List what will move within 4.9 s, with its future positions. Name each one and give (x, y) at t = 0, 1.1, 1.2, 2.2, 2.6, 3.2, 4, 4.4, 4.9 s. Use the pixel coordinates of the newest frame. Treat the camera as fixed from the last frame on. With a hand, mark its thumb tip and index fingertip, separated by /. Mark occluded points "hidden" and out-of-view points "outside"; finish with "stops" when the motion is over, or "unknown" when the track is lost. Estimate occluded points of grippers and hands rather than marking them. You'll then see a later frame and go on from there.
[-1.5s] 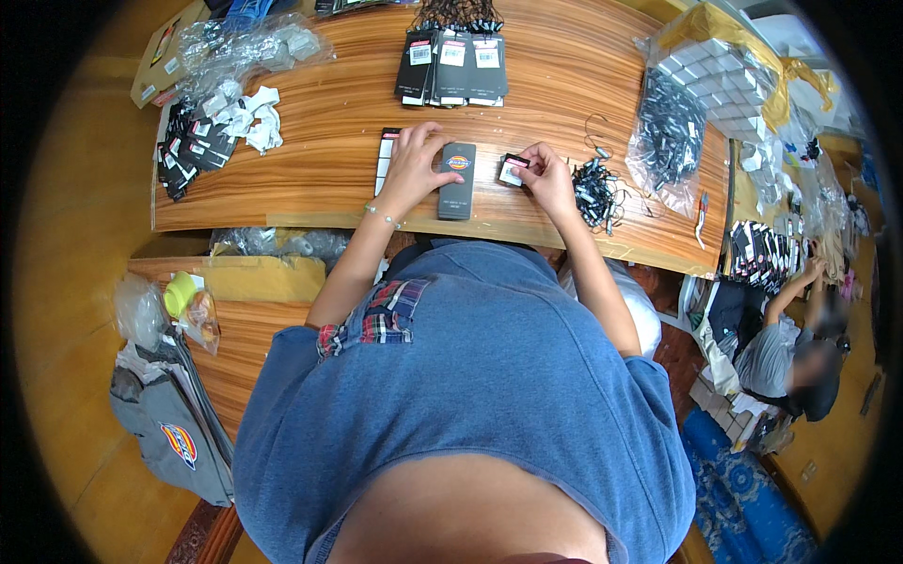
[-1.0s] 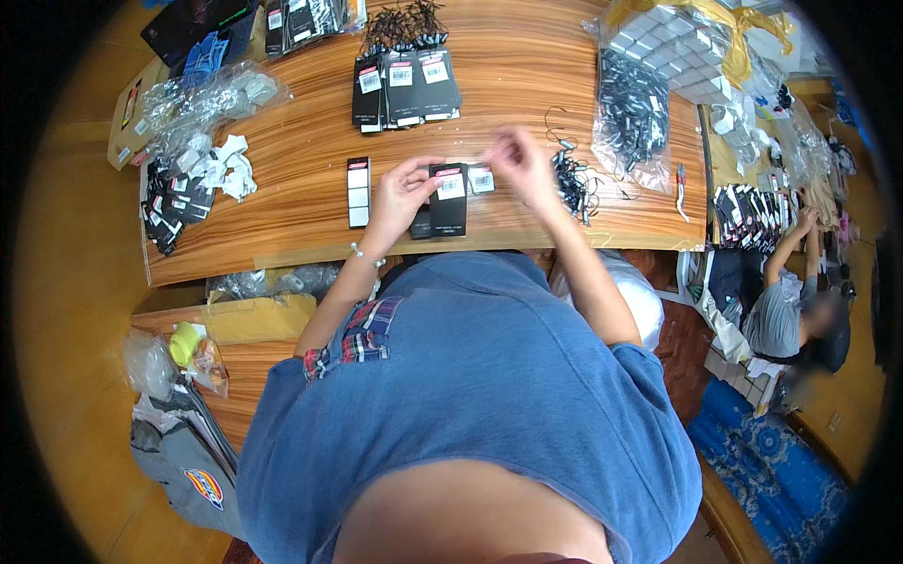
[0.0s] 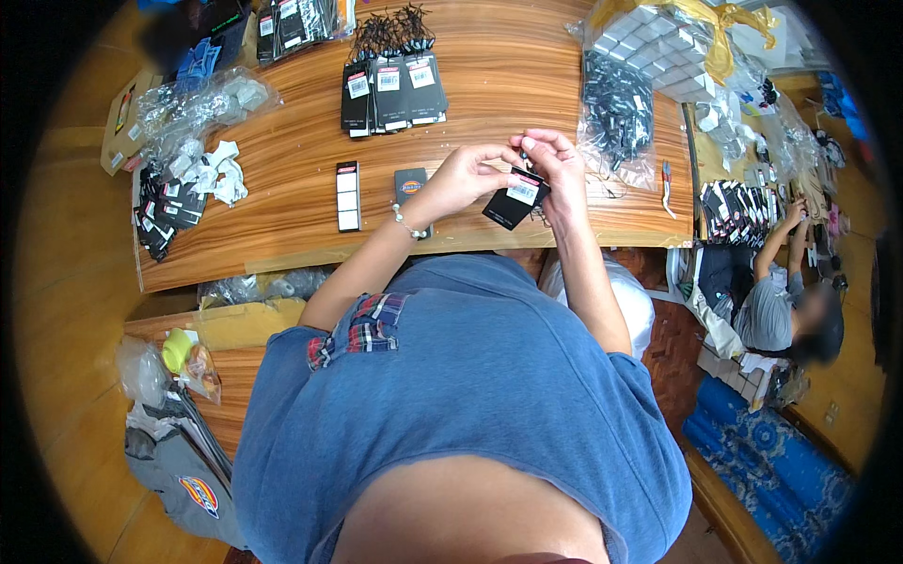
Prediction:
black Dickies hang tag: (514, 200) (450, 142) (450, 142) (450, 150) (459, 136) (452, 146) (462, 145) (483, 147) (483, 174)
small barcode tag: (523, 188) (454, 130) (454, 130) (459, 132) (463, 131) (462, 130) hidden hidden hidden
black string with plastic seal: (525, 157) hidden hidden hidden hidden hidden (468, 136) hidden hidden
left hand: (514, 179)/(520, 169) (452, 135)/(446, 122) (452, 135)/(447, 122) (460, 136)/(455, 128) (459, 140)/(458, 136) (457, 139)/(457, 128) (443, 154)/(452, 147) (351, 175)/(346, 141) (350, 174)/(343, 154)
right hand: (531, 142)/(532, 132) (467, 139)/(470, 141) (467, 138)/(470, 141) (470, 133)/(474, 137) (471, 136)/(465, 139) (470, 129)/(473, 122) (479, 112)/(472, 116) (510, 106)/(501, 98) (476, 130)/(475, 112)

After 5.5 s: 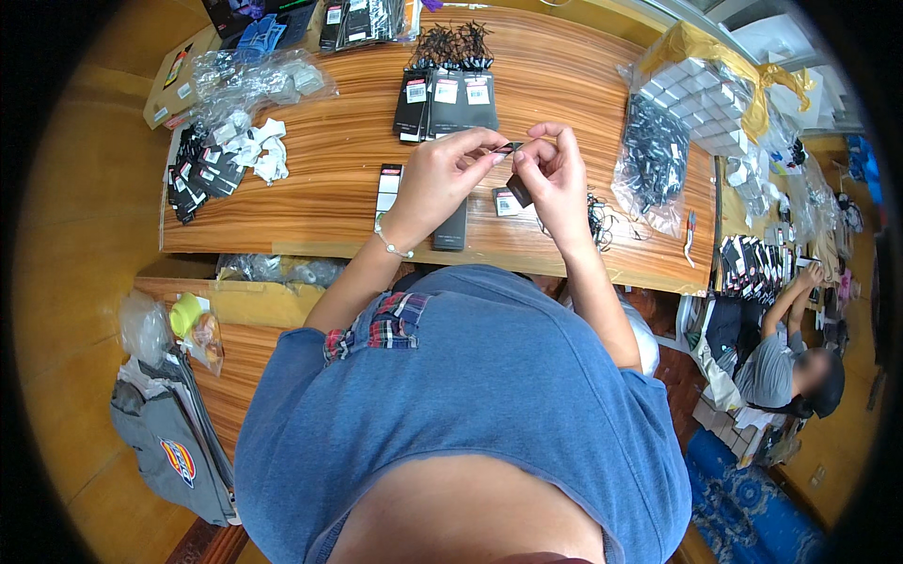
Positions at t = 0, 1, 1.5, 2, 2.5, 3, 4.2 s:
black Dickies hang tag: (519, 189) (504, 198) (497, 192) (492, 153) (530, 176) (497, 164) (488, 187)
black string with plastic seal: (522, 164) (513, 173) (509, 167) (507, 155) (511, 160) (505, 130) (521, 164)
narrow black and white tag: (502, 148) (503, 149) (489, 143) (498, 141) (530, 166) (513, 151) (494, 185)
left hand: (497, 159)/(500, 142) (497, 159)/(505, 146) (495, 161)/(509, 152) (472, 146)/(478, 144) (514, 176)/(507, 158) (498, 135)/(494, 132) (516, 157)/(503, 168)
right hand: (517, 155)/(528, 134) (517, 153)/(529, 131) (523, 143)/(515, 134) (601, 117)/(593, 117) (588, 113)/(576, 109) (541, 138)/(541, 125) (525, 165)/(531, 151)

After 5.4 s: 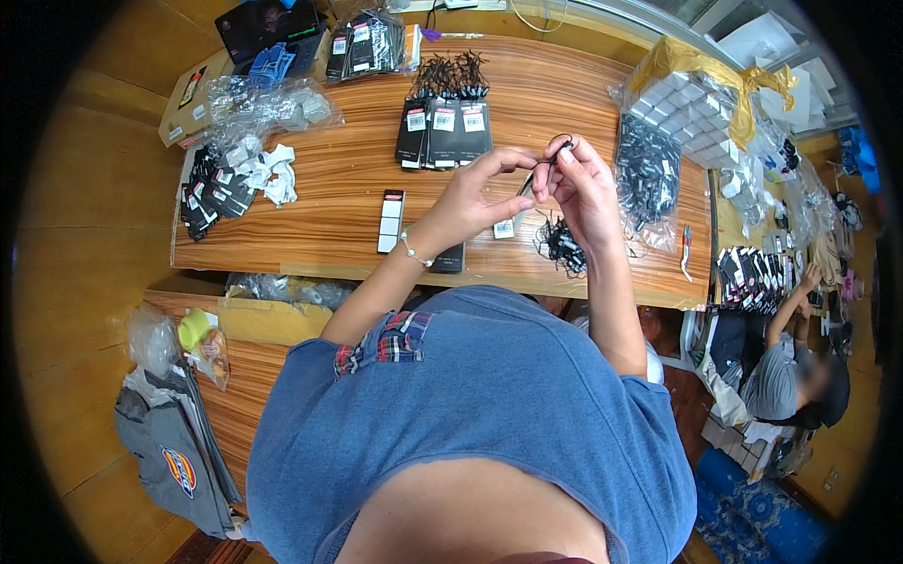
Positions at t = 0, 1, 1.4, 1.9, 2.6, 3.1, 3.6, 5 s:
black Dickies hang tag: (525, 186) (546, 237) (533, 196) (535, 144) (530, 155) stops
black string with plastic seal: (560, 151) (570, 179) (577, 156) (546, 107) (529, 112) stops
narrow black and white tag: (526, 186) (529, 237) (529, 197) hidden hidden hidden hidden hidden
black Dickies hang tag: (449, 255) (449, 255) (449, 255) (449, 255) (449, 255) (449, 255) (450, 234) (522, 246)
small barcode tag: (504, 227) (504, 227) (504, 227) (504, 227) (504, 227) (504, 227) (503, 218) (526, 240)
left hand: (528, 199)/(533, 163) (533, 205)/(553, 195) (553, 203)/(555, 197) (544, 157)/(537, 130) (542, 195)/(536, 163) (455, 224)/(445, 189) (453, 234)/(450, 199) (521, 232)/(525, 228)
right hand: (564, 149)/(549, 154) (599, 141)/(589, 141) (627, 94)/(619, 95) (555, 49)/(549, 52) (525, 61)/(519, 65) (528, 106)/(521, 102) (510, 223)/(509, 206) (599, 226)/(606, 216)

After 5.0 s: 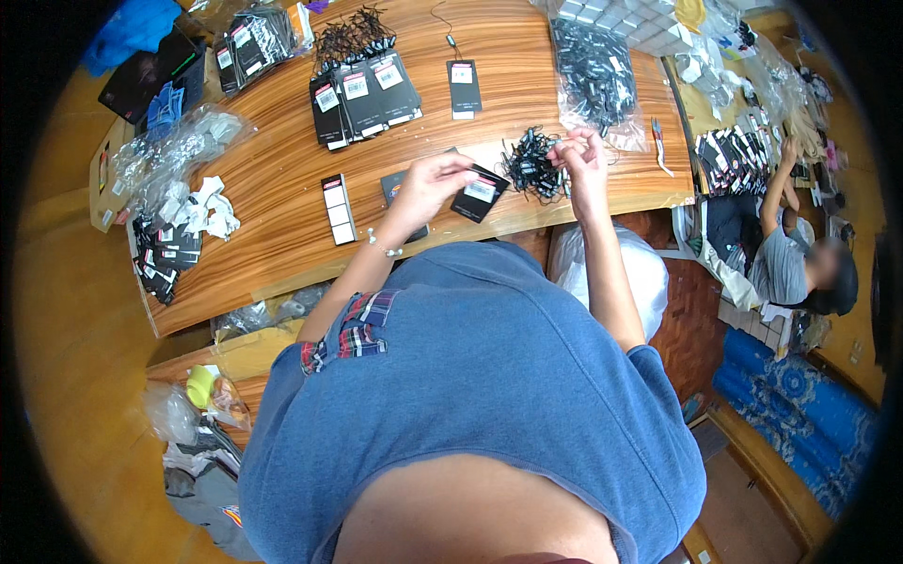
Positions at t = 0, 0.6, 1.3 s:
black Dickies hang tag: (480, 195) (494, 204) (434, 133)
small barcode tag: (483, 186) (500, 198) (440, 122)
black string with plastic seal: (559, 155) (549, 124) (468, 122)
left hand: (475, 177)/(479, 171) (501, 181)/(507, 173) (429, 117)/(425, 112)
right hand: (560, 145)/(564, 133) (568, 107)/(568, 99) (468, 112)/(472, 101)

